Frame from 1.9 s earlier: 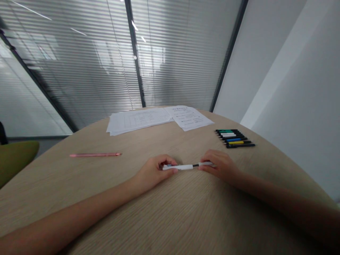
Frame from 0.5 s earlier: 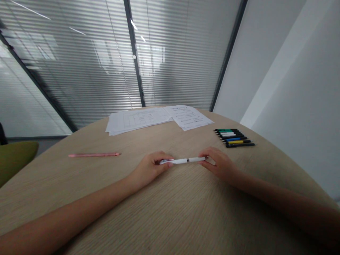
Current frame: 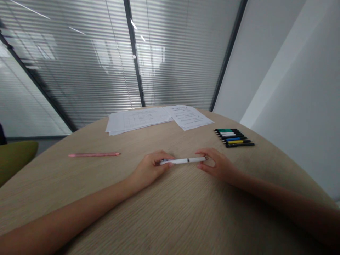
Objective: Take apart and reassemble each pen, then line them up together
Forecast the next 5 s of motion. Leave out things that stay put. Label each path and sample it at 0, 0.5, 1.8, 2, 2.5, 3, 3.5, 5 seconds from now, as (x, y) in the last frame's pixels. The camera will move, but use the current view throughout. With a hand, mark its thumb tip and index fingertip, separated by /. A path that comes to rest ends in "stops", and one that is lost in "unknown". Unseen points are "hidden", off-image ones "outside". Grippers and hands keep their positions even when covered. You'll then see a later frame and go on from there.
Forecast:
white pen: (183, 161) (184, 162) (183, 163) (183, 163) (183, 164) (183, 163) (183, 166) (185, 170)
left hand: (172, 164)/(176, 163) (171, 165)/(176, 163) (173, 166)/(177, 164) (173, 166)/(178, 164) (173, 166)/(178, 164) (173, 166)/(177, 164) (175, 168)/(179, 165) (175, 171)/(181, 167)
right hand: (199, 163)/(196, 157) (199, 165)/(195, 159) (199, 165)/(196, 164) (198, 166)/(194, 160) (198, 166)/(195, 162) (198, 165)/(197, 165) (199, 164)/(201, 170) (198, 169)/(203, 177)

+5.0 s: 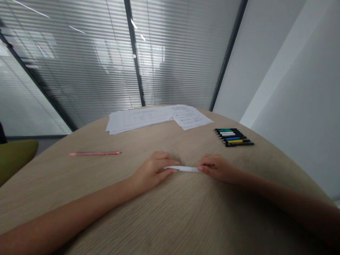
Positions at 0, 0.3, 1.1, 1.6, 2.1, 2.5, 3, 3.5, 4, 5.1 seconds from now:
white pen: (185, 169) (195, 184) (212, 157) (227, 155) (228, 159) (226, 157) stops
left hand: (175, 170)/(181, 166) (186, 184)/(187, 179) (167, 162)/(168, 149) (167, 162)/(167, 150) unknown
right hand: (197, 168)/(202, 176) (195, 187)/(192, 189) (212, 152)/(206, 148) (228, 125)/(236, 147) (231, 127)/(238, 147) (228, 124)/(233, 147) (230, 130)/(238, 146) (235, 121)/(235, 146) (230, 130)/(237, 145) (231, 130)/(238, 145)

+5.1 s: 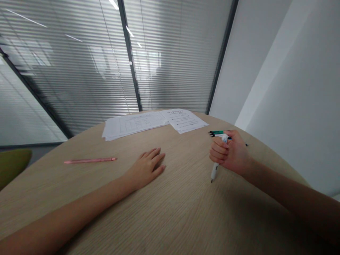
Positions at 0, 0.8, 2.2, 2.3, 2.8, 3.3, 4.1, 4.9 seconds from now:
white pen: (218, 158) (231, 139) (231, 149) (231, 149) (231, 149) (235, 148) stops
right hand: (222, 133)/(230, 148) (226, 135)/(221, 131) (235, 150)/(228, 150) (235, 150)/(228, 150) (234, 149)/(228, 149) (240, 145)/(232, 140) (192, 161)/(187, 148) (192, 163)/(188, 152)

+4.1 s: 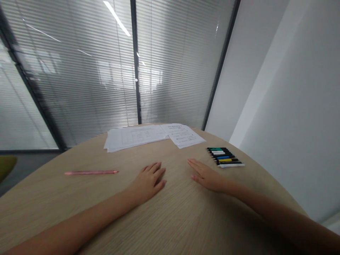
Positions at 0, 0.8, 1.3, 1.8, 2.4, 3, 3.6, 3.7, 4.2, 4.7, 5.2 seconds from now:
pink pen barrel: (91, 173) (91, 173) hidden hidden (151, 175) (137, 163) (134, 169) stops
left hand: (164, 181)/(164, 170) (163, 182)/(165, 172) (106, 173)/(113, 170) unknown

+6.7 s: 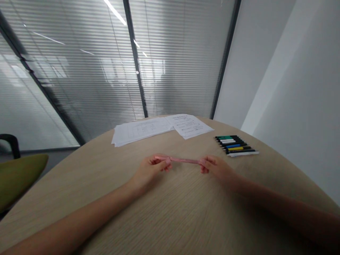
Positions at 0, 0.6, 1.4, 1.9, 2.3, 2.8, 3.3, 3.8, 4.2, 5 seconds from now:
pink pen barrel: (181, 160) (187, 167) (185, 164) (182, 160) (182, 160) (182, 161) (181, 159) (181, 161) (181, 160) (175, 157)
left hand: (172, 160)/(172, 162) (174, 174)/(177, 174) (175, 171)/(173, 167) (169, 160)/(168, 168) (170, 161)/(168, 168) (170, 162)/(168, 168) (169, 161)/(168, 168) (169, 160)/(167, 169) (168, 159)/(167, 168) (161, 153)/(162, 162)
right hand: (200, 161)/(202, 170) (205, 156)/(211, 167) (206, 156)/(210, 167) (203, 159)/(204, 163) (204, 157)/(206, 168) (204, 155)/(205, 165) (203, 157)/(203, 161) (203, 157)/(205, 165) (203, 157)/(205, 167) (203, 157)/(205, 158)

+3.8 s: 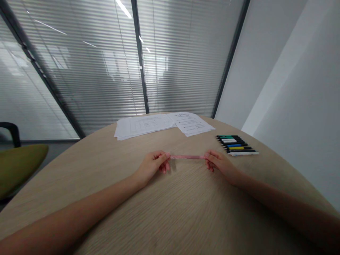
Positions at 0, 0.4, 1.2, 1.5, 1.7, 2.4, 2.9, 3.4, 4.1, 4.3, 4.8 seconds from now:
pink pen barrel: (183, 157) (182, 156) (177, 152) (174, 149) (172, 147) (176, 153) (179, 155) (175, 153) (182, 170) (185, 172) (187, 176)
pink pen tip cap: hidden hidden (205, 153) (207, 150) (209, 148) (209, 159) hidden hidden (210, 160) (210, 160) hidden
thin ink refill: hidden hidden (198, 152) (197, 149) (194, 146) (198, 155) (201, 159) (198, 158) (203, 151) (201, 154) (197, 161)
left hand: (171, 155)/(169, 163) (170, 154)/(168, 162) (163, 148)/(164, 156) (160, 145)/(160, 153) (158, 144)/(159, 152) (162, 147)/(162, 155) (164, 148)/(164, 158) (161, 146)/(162, 155) (171, 157)/(166, 168) (173, 163)/(170, 170) (174, 177)/(175, 176)
right hand: (204, 154)/(205, 162) (204, 154)/(206, 164) (205, 154)/(206, 156) (207, 151)/(208, 154) (209, 149)/(210, 152) (211, 159)/(212, 159) (205, 163)/(203, 161) (206, 159)/(206, 162) (211, 154)/(211, 158) (209, 158)/(208, 160) (205, 162)/(205, 165)

